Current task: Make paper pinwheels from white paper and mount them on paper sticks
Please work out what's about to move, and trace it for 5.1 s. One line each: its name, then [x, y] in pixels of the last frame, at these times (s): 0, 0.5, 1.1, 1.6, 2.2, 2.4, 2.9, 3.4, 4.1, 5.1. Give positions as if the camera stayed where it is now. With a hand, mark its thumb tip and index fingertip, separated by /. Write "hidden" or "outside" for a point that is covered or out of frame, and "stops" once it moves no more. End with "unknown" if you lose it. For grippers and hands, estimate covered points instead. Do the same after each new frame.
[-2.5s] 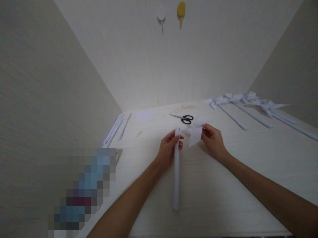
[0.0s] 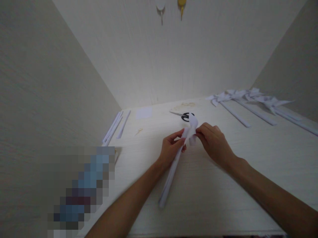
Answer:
white paper stick: [173, 167] [173, 168] [172, 167] [171, 167] [171, 168] [172, 168] [171, 166] [169, 164] [180, 151] [180, 143]
white paper pinwheel head: [192, 130] [192, 130] [192, 132] [192, 132] [193, 132] [192, 132] [190, 130] [174, 122] [174, 113] [171, 108]
left hand: [188, 138]/[186, 129] [187, 139]/[186, 129] [187, 138]/[186, 130] [187, 139]/[188, 132] [187, 140]/[188, 132] [187, 140]/[188, 132] [185, 137]/[187, 130] [173, 131]/[173, 131] [180, 133]/[177, 126] [181, 136]/[175, 125]
right hand: [196, 132]/[195, 136] [195, 133]/[195, 137] [195, 134]/[195, 138] [195, 135]/[195, 138] [195, 135]/[195, 139] [195, 135]/[195, 139] [194, 134]/[194, 136] [180, 151]/[188, 159] [177, 155]/[189, 159] [180, 149]/[189, 150]

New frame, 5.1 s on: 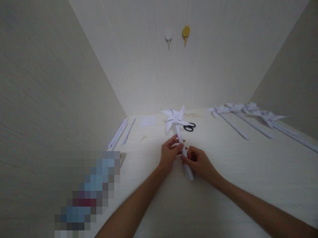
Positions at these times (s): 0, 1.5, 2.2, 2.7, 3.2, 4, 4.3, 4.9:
white paper stick: [183, 151] [214, 135] [273, 141] [273, 142] [276, 142] [273, 139] stops
white paper pinwheel head: [175, 118] [196, 101] [244, 113] [246, 115] [247, 115] stops
left hand: [184, 144]/[178, 134] [180, 141]/[174, 135] [179, 143]/[174, 135] [179, 143]/[175, 135] [179, 144]/[176, 135] [179, 144]/[177, 136] [180, 146]/[178, 137] [181, 148]/[182, 143]
right hand: [182, 157]/[191, 159] [211, 143]/[217, 140] [273, 144]/[276, 145] [274, 145]/[275, 146] [277, 145]/[279, 147] [248, 135]/[249, 138] [198, 147]/[203, 153] [192, 152]/[196, 158]

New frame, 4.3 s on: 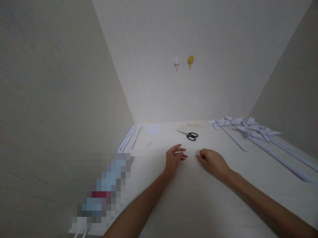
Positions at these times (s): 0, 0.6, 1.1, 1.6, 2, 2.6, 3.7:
left hand: [184, 153]/[182, 145] [185, 155]/[185, 151] [164, 130]/[163, 128] [160, 130]/[158, 127] stops
right hand: [199, 155]/[204, 161] [194, 160]/[198, 165] stops

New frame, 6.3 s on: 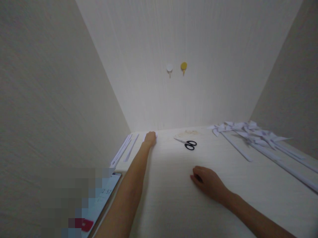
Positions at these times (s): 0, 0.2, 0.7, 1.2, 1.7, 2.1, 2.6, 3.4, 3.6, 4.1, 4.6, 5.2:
white paper square: [151, 139] [151, 137] [184, 129] [188, 156] [183, 165] [188, 169] [191, 174] stops
left hand: [157, 138]/[155, 135] [156, 133]/[153, 131] [172, 131]/[174, 134] [180, 153]/[177, 157] [177, 152]/[176, 156] [187, 162]/[186, 167] [191, 167]/[194, 172] [193, 168]/[193, 169] [192, 168]/[193, 167] [191, 166]/[192, 167] stops
right hand: [193, 175]/[198, 182] [193, 175]/[197, 181] [197, 161]/[200, 156] [204, 167]/[193, 162] [195, 175]/[187, 172] [192, 172]/[192, 172] [194, 166]/[195, 170] [194, 167]/[196, 172] [194, 167]/[196, 172] [195, 165]/[198, 167] [194, 167]/[197, 174] [195, 167]/[200, 174]

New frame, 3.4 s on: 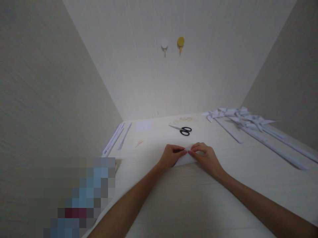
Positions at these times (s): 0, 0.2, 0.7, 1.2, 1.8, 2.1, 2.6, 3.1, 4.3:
white paper square: [186, 159] [186, 159] [187, 157] [186, 157] [187, 157] [187, 156] [191, 156] [190, 156] [198, 156]
left hand: [188, 152]/[188, 153] [187, 152]/[188, 151] [186, 150]/[186, 152] [186, 149]/[186, 152] [186, 148]/[186, 153] [182, 148]/[182, 143] [201, 171]/[195, 157] [193, 160]/[189, 146] [201, 175]/[199, 160]
right hand: [189, 151]/[191, 155] [189, 151]/[190, 155] [190, 149]/[192, 151] [189, 151]/[192, 157] [189, 151]/[194, 157] [190, 150]/[196, 157] [191, 148]/[196, 156] [191, 155]/[183, 148] [195, 147]/[196, 149]

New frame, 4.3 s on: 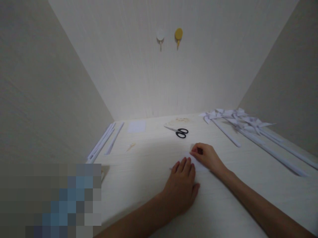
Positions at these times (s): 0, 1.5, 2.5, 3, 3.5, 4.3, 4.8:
right hand: [192, 152]/[193, 154] [195, 160]/[193, 157] [191, 155]/[196, 151] [190, 155]/[196, 150] stops

